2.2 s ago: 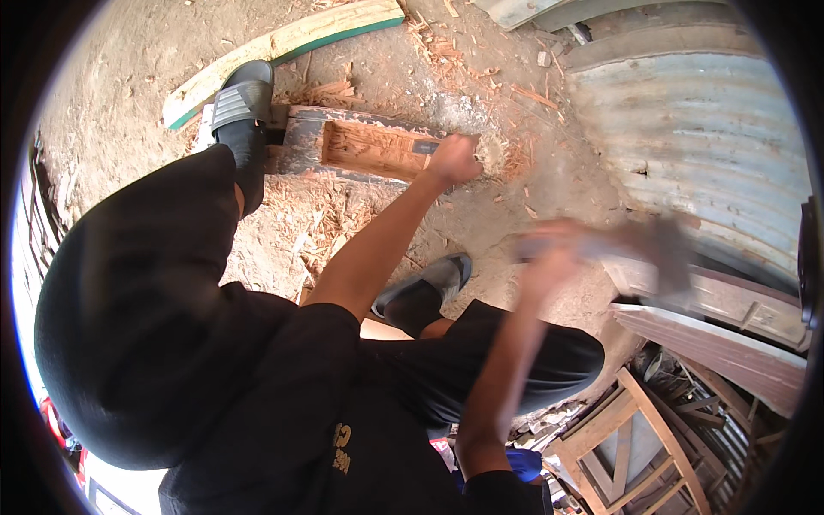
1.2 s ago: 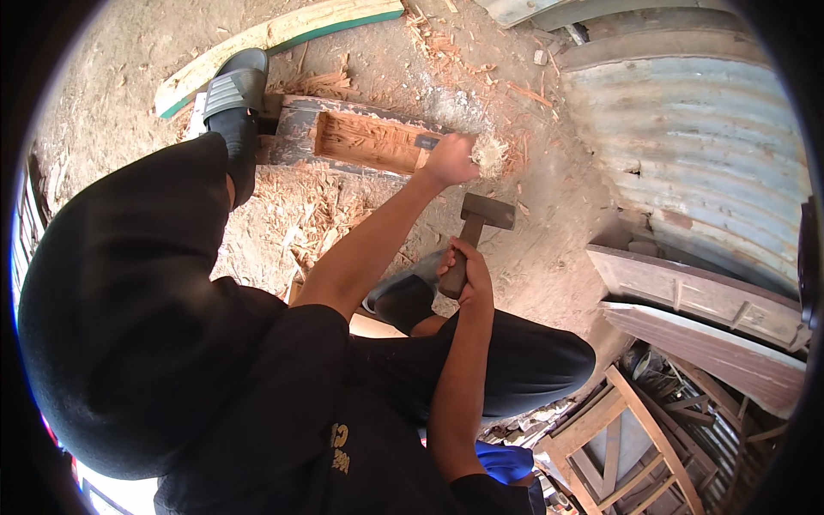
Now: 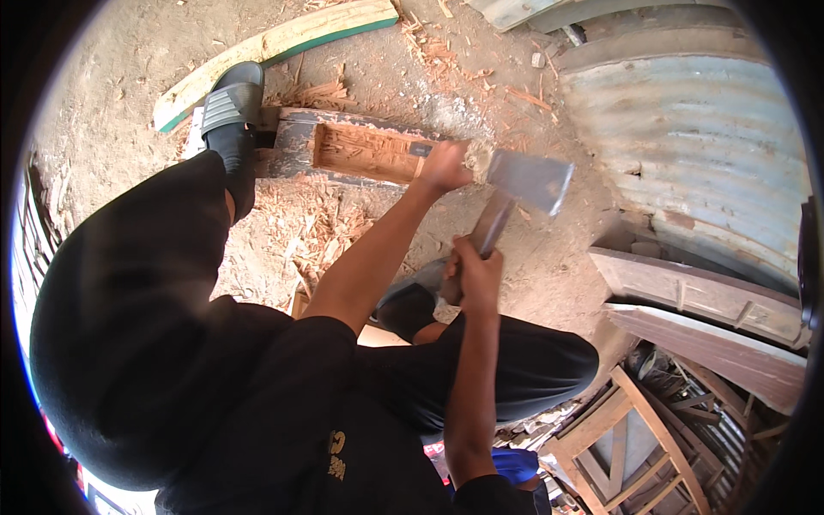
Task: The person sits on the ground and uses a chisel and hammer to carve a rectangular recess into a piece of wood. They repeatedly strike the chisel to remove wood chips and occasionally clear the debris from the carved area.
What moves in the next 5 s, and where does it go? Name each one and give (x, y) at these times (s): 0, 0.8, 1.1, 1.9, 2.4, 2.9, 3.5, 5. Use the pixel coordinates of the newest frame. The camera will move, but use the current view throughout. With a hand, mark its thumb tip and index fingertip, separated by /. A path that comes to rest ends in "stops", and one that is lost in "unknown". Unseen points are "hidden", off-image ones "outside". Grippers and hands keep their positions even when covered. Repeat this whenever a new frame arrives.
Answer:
wooden-handled hatchet hammer: (498, 212) (546, 212) (739, 313) (476, 247) (465, 239) (504, 234) (501, 210) (492, 201)
right hand: (458, 237)/(457, 248) (511, 227)/(508, 233) (730, 294)/(718, 296) (460, 249)/(461, 257) (448, 248)/(450, 257) (483, 247)/(482, 253) (469, 240)/(469, 248) (455, 227)/(453, 240)

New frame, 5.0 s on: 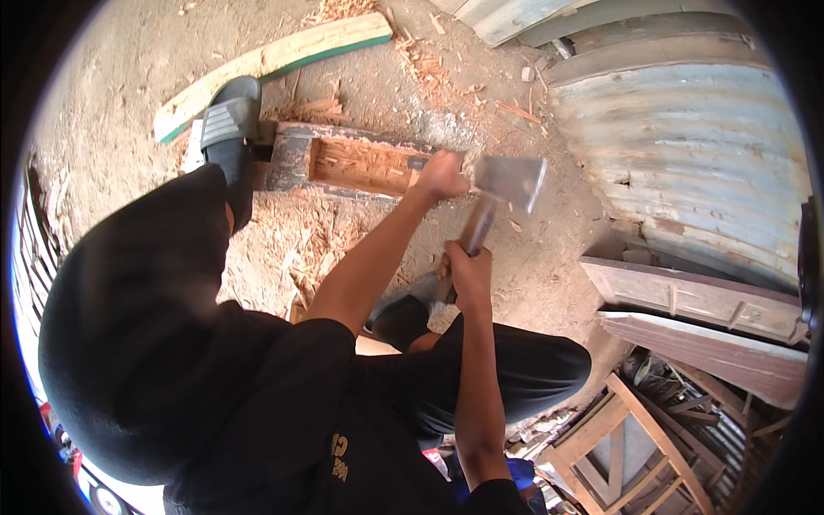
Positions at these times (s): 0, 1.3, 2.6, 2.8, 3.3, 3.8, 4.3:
wooden-handled hatchet hammer: (485, 214) (449, 253) (671, 251) (509, 209) (698, 248) (648, 233) (518, 203)
right hand: (449, 239)/(448, 251) (433, 262)/(437, 274) (640, 236)/(623, 246) (468, 235)/(470, 248) (666, 218)/(644, 236) (605, 240)/(599, 254) (479, 232)/(477, 243)

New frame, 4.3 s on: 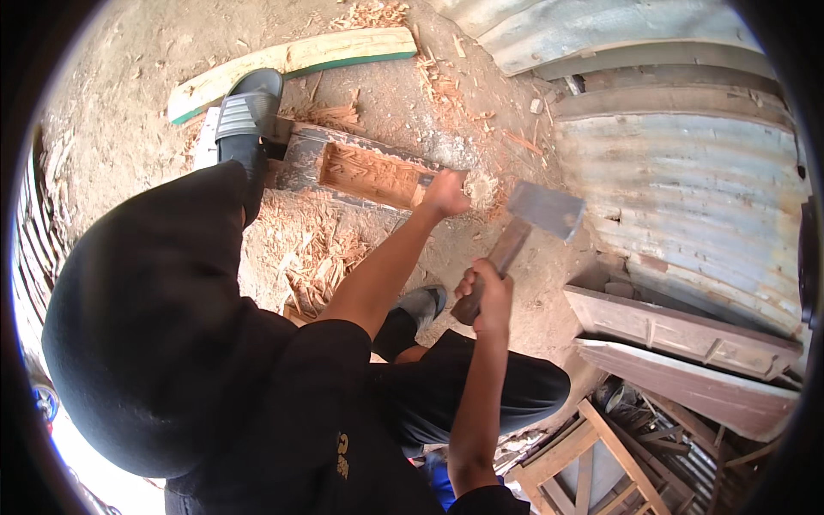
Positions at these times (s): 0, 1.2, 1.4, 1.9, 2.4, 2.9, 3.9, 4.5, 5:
steel chisel with frayed wooden handle: (451, 185) (382, 125) (328, 92) (326, 222) (304, 195) (348, 137) (467, 211) (450, 207) (450, 201)
wooden-handled hatchet hammer: (515, 237) (454, 278) (444, 273) (435, 257) (440, 264) (520, 240) (491, 215) (488, 212) (487, 222)
left hand: (464, 198)/(466, 184) (395, 104)/(395, 104) (356, 81)/(350, 93) (356, 224)/(350, 208) (321, 165)/(317, 179) (369, 100)/(365, 107) (494, 236)/(494, 223) (474, 223)/(474, 210) (475, 219)/(475, 205)
right hand: (476, 261)/(473, 271) (436, 281)/(436, 289) (425, 274)/(425, 280) (417, 251)/(414, 253) (420, 259)/(419, 267) (505, 233)/(511, 242) (497, 233)/(492, 234) (489, 234)/(482, 233) (490, 229)/(480, 229)

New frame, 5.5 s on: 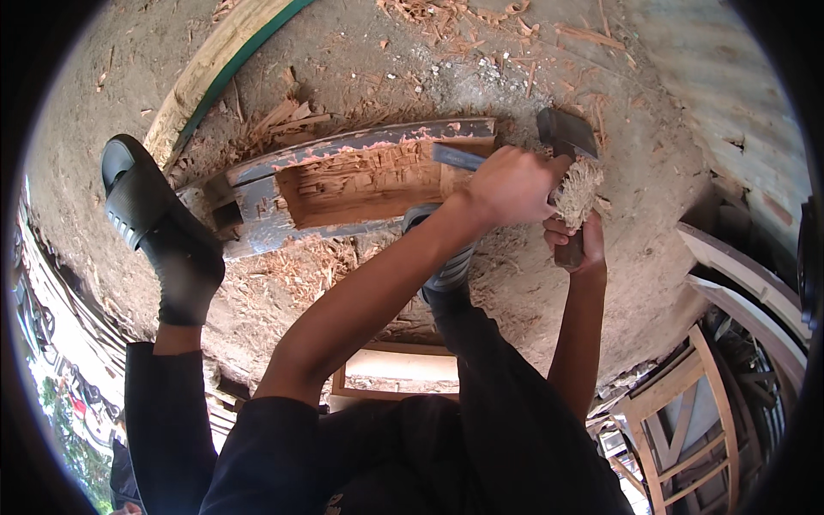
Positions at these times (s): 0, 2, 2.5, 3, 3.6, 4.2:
steel chisel with frayed wooden handle: (510, 173) (514, 163) (511, 156) (508, 160) (501, 156) (499, 154)
wooden-handled hatchet hammer: (568, 180) (616, 234) (632, 235) (620, 231) (602, 228) (613, 227)
left hand: (555, 205)/(547, 175) (559, 186)/(555, 165) (557, 177)/(553, 155) (553, 180)/(548, 165) (548, 170)/(540, 157) (543, 172)/(535, 161)
right hand: (573, 196)/(561, 193) (618, 252)/(593, 264) (632, 250)/(607, 257) (609, 252)/(590, 256) (594, 251)/(580, 255) (611, 244)/(596, 249)

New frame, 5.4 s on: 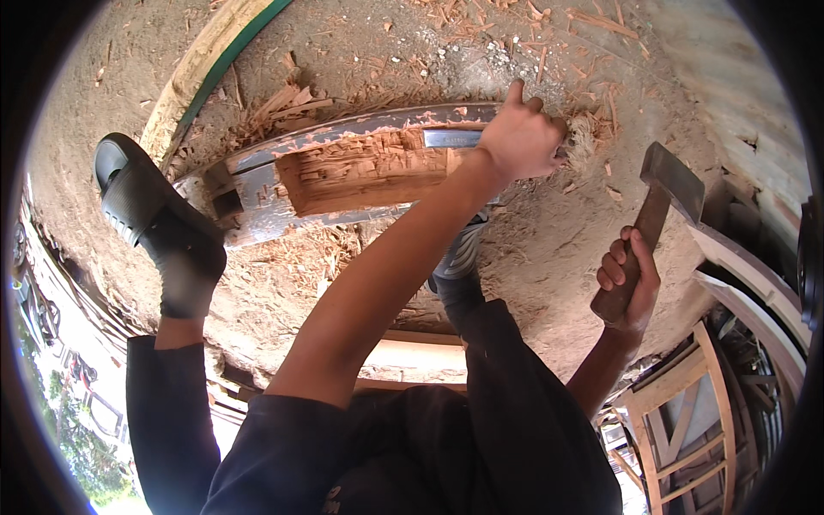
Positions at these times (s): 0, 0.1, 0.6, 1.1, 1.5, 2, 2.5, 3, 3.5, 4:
steel chisel with frayed wooden handle: (506, 139) (505, 139) (497, 137) (493, 137) (483, 137) (473, 140) (473, 140) (457, 140) (477, 139) (514, 139)
wooden-handled hatchet hammer: (650, 223) (618, 214) (625, 214) (645, 215) (620, 219) (590, 215) (577, 205) (565, 205) (598, 207) (564, 216)
left hand: (554, 158)/(542, 139) (554, 159)/(540, 139) (549, 157)/(530, 141) (545, 155)/(526, 138) (532, 152)/(517, 136) (530, 151)/(519, 128) (529, 154)/(515, 134) (528, 156)/(507, 135) (552, 170)/(531, 134) (593, 175)/(561, 131)
right hand: (630, 234)/(621, 233) (601, 235)/(592, 235) (602, 234)/(596, 233) (621, 221)/(612, 223) (612, 237)/(602, 239) (584, 237)/(575, 239) (565, 230)/(560, 232) (549, 232)/(544, 234) (587, 221)/(580, 222) (559, 224)/(551, 229)

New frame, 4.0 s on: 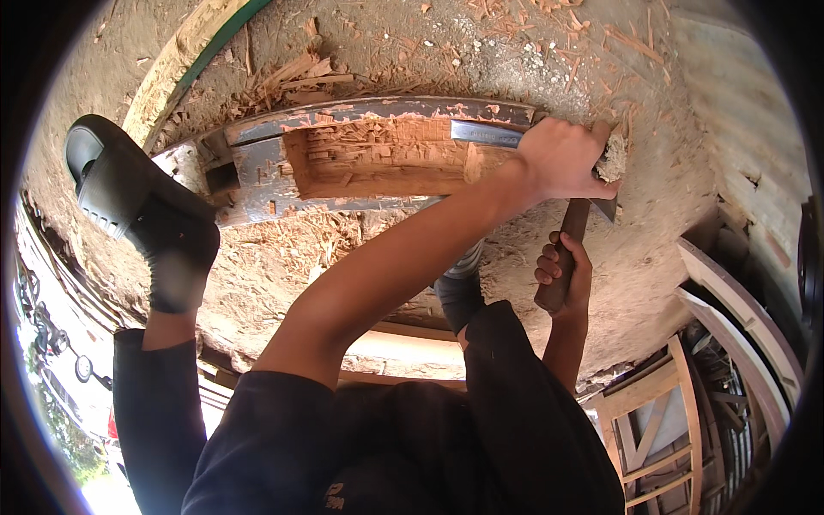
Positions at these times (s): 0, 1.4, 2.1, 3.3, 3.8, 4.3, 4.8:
steel chisel with frayed wooden handle: (536, 143) (537, 147) (537, 135) (540, 124) (534, 122) (530, 123) (526, 121)
wooden-handled hatchet hammer: (573, 225) (631, 247) (652, 257) (660, 211) (653, 210) (668, 214) (647, 228)
left hand: (609, 191)/(583, 142) (584, 177)/(583, 156) (580, 161)/(579, 150) (579, 152)/(579, 140) (581, 154)/(577, 140) (577, 150)/(573, 139) (570, 142)/(568, 137)
right hand: (567, 233)/(558, 237) (628, 257)/(616, 254) (659, 258)/(641, 258) (655, 178)/(651, 187) (650, 180)/(640, 186) (670, 189)/(661, 194) (654, 211)/(642, 216)

